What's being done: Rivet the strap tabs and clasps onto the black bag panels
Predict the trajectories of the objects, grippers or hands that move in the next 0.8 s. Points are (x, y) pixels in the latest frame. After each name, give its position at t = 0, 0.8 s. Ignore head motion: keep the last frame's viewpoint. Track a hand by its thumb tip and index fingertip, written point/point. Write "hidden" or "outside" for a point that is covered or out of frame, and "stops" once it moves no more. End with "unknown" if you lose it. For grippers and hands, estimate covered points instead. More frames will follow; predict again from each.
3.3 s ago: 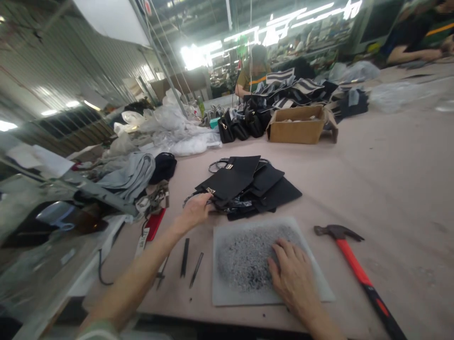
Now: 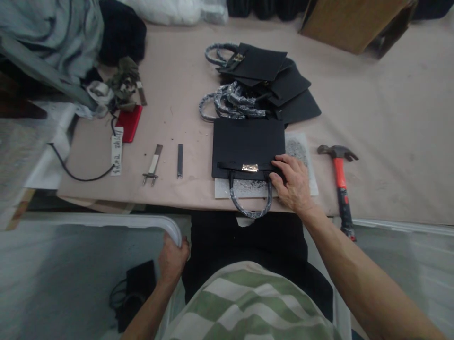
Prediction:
large translucent plastic bin: (85, 281) outside

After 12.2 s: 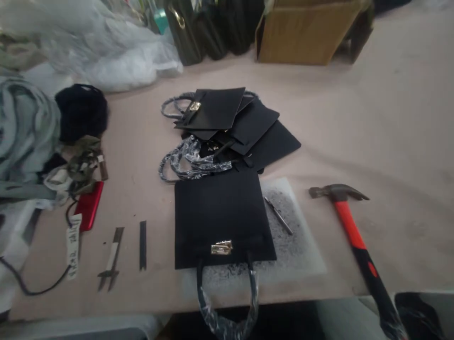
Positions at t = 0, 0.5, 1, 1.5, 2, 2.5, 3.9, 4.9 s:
black bag panel with gold clasp: (223, 218) (223, 218) (223, 218) (223, 218) (223, 218) (223, 218) (224, 224) (222, 237)
thin metal hole punch: (279, 216) (279, 216) (279, 216) (279, 216) (279, 216) (279, 216) hidden (262, 265)

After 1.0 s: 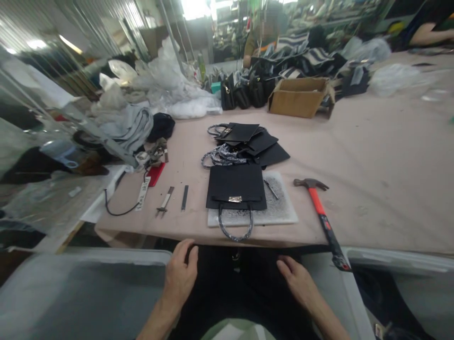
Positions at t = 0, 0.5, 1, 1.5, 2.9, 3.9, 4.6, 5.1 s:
thin metal hole punch: (271, 189) (271, 189) (271, 189) (271, 189) hidden (260, 180) (189, 182) (189, 182)
left hand: (194, 244)/(194, 239) (218, 210)/(208, 198) (218, 212)/(215, 200) (217, 208)/(212, 197) (223, 209)/(225, 198) (217, 215)/(219, 199) (216, 214)/(213, 196) (220, 217)/(219, 197)

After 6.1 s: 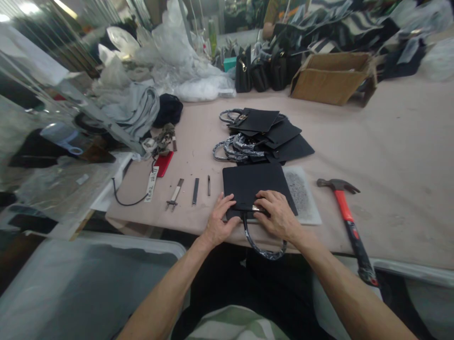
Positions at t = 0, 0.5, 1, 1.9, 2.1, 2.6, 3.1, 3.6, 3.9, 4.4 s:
two-pronged metal punch: (175, 194) (175, 194) (175, 194) (175, 194) (176, 190) (199, 193) (215, 194) (215, 195) stops
left hand: (236, 216)/(236, 202) (232, 214)/(233, 197) (237, 217)/(235, 202) (184, 189)/(178, 186) (180, 194)/(175, 195) (205, 196)/(201, 192) (223, 200)/(223, 194) (227, 200)/(227, 198) (230, 199)/(231, 197) (230, 200)/(231, 199)

